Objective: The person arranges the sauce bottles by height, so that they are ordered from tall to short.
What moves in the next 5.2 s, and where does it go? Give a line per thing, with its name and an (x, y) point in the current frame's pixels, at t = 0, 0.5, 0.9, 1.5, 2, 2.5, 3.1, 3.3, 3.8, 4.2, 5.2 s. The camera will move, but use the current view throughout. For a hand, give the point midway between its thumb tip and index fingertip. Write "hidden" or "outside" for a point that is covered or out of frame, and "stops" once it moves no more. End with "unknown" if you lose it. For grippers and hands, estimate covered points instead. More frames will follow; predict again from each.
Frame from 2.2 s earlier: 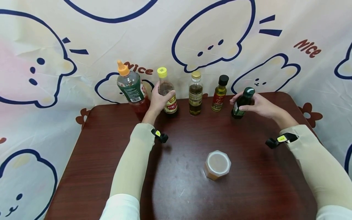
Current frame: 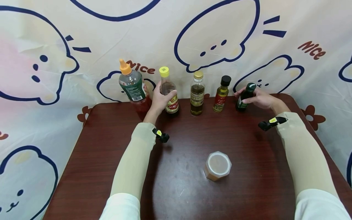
right hand: (236, 97) (236, 96) (242, 92) (264, 100) (263, 124) (242, 144) (222, 153) (217, 157) (213, 164) stops

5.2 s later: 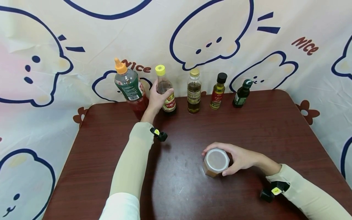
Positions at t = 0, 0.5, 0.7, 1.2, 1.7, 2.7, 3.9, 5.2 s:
honey jar with white lid: (216, 163) (220, 155) (225, 150) (235, 136) (246, 123) (267, 103) (267, 93) (267, 94)
right hand: (210, 162) (215, 153) (219, 148) (231, 134) (242, 118) (264, 95) (264, 82) (264, 83)

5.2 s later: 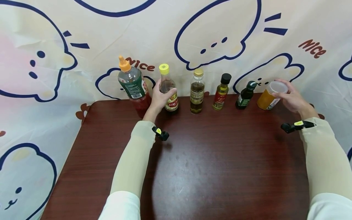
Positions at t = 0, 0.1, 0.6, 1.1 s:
right hand: (268, 85) (268, 85) (269, 85) (282, 80)

